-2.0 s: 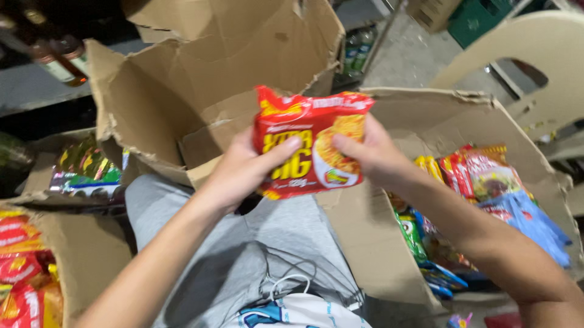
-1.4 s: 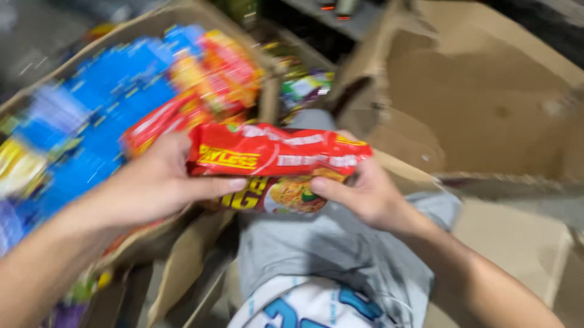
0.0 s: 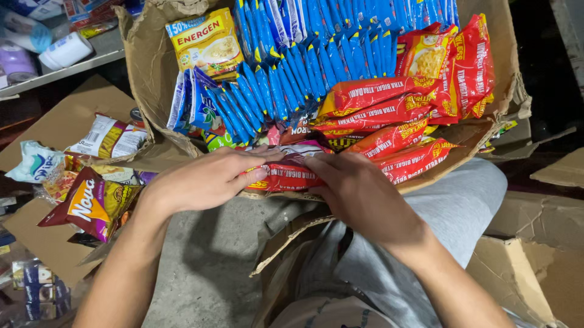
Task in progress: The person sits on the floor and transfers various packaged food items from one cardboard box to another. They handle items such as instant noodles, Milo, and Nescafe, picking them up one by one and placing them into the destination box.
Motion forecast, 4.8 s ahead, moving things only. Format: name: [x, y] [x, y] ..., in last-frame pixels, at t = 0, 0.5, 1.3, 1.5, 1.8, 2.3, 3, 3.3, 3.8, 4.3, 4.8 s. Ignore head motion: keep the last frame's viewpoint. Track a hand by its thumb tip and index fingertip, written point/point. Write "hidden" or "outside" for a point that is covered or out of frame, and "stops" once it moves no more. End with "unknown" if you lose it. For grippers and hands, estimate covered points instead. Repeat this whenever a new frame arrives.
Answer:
red Xtra Big noodle packet: [283, 178] [289, 171] [321, 182] [277, 212] stops
left hand: [268, 173]/[285, 152] [295, 196]/[293, 137] [291, 211]/[289, 163] [323, 197]/[344, 141] [454, 270]/[504, 249] outside outside outside outside outside outside
right hand: [318, 190]/[309, 160] [324, 184]/[304, 146] [340, 194]/[313, 160] [404, 210]/[396, 173] [569, 325]/outside outside outside outside outside outside outside

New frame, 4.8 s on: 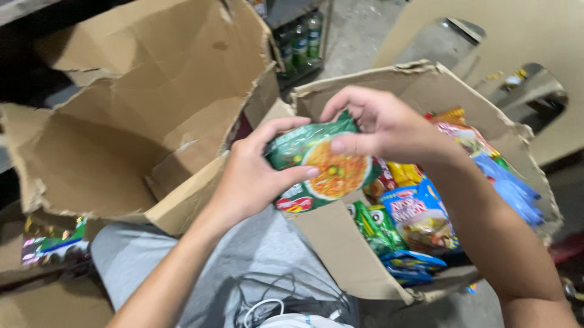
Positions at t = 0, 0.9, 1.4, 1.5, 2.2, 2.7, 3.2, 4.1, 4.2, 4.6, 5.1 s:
green pancit canton packet: [321, 166] outside outside outside outside outside outside outside outside stops
left hand: [317, 172]/[307, 121] outside outside outside outside outside outside outside outside outside [317, 202]/[312, 209]
right hand: [336, 149]/[327, 124] outside outside outside outside outside outside outside outside outside/[51, 324] [339, 148]/[331, 124]

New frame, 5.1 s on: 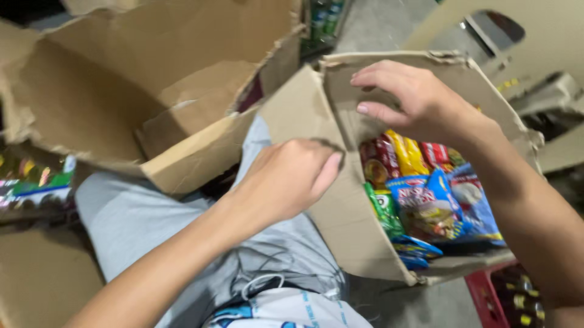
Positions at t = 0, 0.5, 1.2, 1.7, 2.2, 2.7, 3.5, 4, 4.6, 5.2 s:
maroon spicy beef noodle packet: [377, 162] [394, 162] [389, 143] [397, 118] [188, 140] outside outside outside outside outside
left hand: [336, 162]/[326, 170] [367, 159]/[367, 158] [388, 154]/[381, 104] [417, 102]/[383, 94] [167, 146]/[176, 135] outside outside outside outside outside
right hand: [362, 112]/[359, 84] [397, 148]/[400, 116] [393, 134]/[393, 134] [409, 90]/[391, 75] [233, 144]/[212, 117] [26, 315]/outside outside outside outside [110, 274]/[42, 237]

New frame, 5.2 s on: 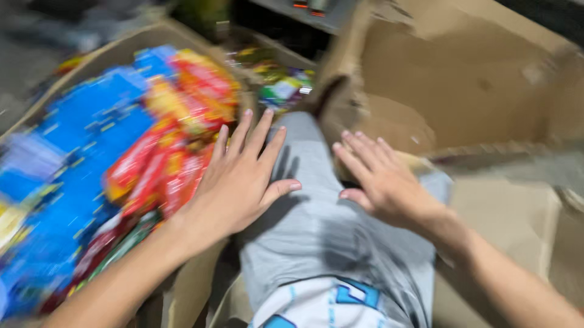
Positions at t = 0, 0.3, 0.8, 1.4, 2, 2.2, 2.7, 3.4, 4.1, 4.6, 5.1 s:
yellow Lucky Me noodle packet: outside outside outside outside outside outside [456, 200] [73, 276] outside outside [29, 312]
left hand: [297, 187]/[277, 130] [486, 263]/[490, 210] outside [577, 322]/[570, 305] outside outside [493, 144]/[453, 135] [82, 296]/[70, 251] outside outside [43, 322]/[40, 287]
right hand: [340, 198]/[338, 146] [526, 232]/[572, 185] outside [546, 316]/[561, 315] outside outside [454, 192]/[448, 179] [159, 235]/[133, 208] outside outside outside/[51, 317]

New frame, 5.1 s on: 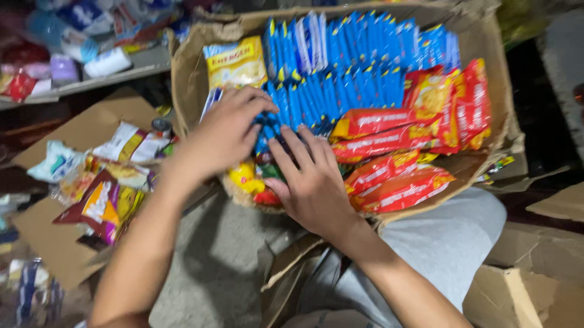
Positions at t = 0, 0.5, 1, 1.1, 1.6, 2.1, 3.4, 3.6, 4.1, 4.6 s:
left hand: [250, 132]/[270, 111] [321, 125]/[331, 100] [417, 159]/[429, 110] [407, 163]/[421, 114] [525, 209]/[569, 156] outside outside outside outside outside
right hand: [271, 183]/[274, 141] [322, 166]/[331, 134] [400, 164]/[437, 132] [393, 165]/[427, 136] [525, 288]/outside outside outside outside outside outside

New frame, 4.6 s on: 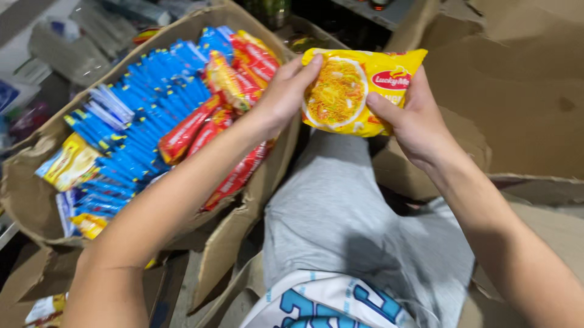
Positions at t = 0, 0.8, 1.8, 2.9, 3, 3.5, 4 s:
yellow Lucky Me noodle packet: [359, 91] [261, 102] [275, 99] hidden hidden hidden hidden
left hand: [320, 55]/[336, 59] [246, 97]/[247, 79] [278, 122]/[275, 76] outside outside outside outside
right hand: [371, 97]/[387, 59] [257, 99]/[271, 82] [280, 131]/[280, 92] outside outside outside outside

